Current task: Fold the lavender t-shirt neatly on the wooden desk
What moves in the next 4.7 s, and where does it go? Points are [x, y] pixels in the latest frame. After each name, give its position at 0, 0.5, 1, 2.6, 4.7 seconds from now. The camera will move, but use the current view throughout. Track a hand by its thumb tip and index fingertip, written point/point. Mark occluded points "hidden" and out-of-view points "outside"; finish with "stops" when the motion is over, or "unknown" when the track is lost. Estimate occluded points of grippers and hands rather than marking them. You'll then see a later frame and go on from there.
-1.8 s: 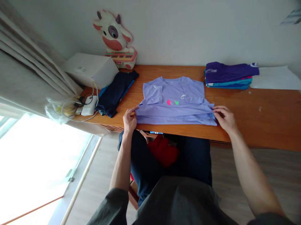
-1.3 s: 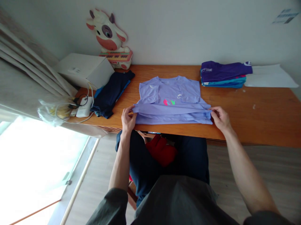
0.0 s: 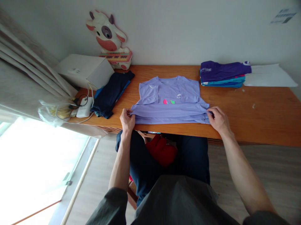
right hand: [208, 114]/[205, 112] [218, 112]/[216, 106] [216, 114]/[210, 109] [220, 117]/[215, 108] [218, 109]/[221, 110]

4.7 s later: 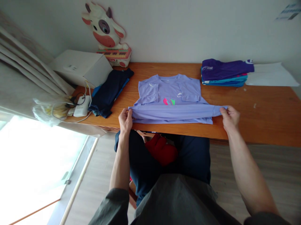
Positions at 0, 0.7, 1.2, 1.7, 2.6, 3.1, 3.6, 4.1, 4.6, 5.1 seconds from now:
lavender t-shirt: [172, 101] [172, 108] [171, 124] [172, 120] [170, 101] stops
left hand: [132, 109]/[132, 114] [122, 131]/[124, 132] [109, 153]/[111, 152] [115, 132]/[115, 134] [138, 83]/[133, 78] [136, 112]/[135, 113] [136, 114]/[135, 115] [136, 113]/[134, 115] [139, 114]/[136, 118] [139, 113]/[135, 119]

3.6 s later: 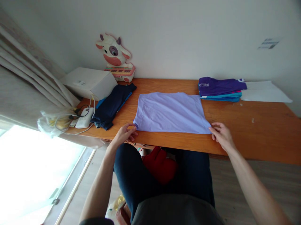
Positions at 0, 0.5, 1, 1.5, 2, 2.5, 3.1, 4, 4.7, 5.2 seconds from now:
lavender t-shirt: [171, 113] [171, 113] [171, 113] [171, 114] [171, 120] [171, 121] [170, 122] [171, 121] [173, 127] [174, 124]
left hand: [137, 126]/[135, 127] [136, 126]/[134, 127] [140, 126]/[136, 131] [139, 126]/[135, 131] [132, 133]/[127, 137] [150, 123]/[148, 116] [155, 112]/[149, 104] [157, 128]/[158, 119] [132, 146]/[142, 138] [139, 116]/[139, 114]
right hand: [207, 127]/[211, 125] [209, 126]/[212, 123] [207, 127]/[210, 125] [208, 127]/[210, 125] [211, 137]/[212, 137] [190, 121]/[189, 113] [182, 111]/[186, 103] [186, 124]/[185, 111] [212, 155]/[204, 147] [208, 119]/[208, 120]

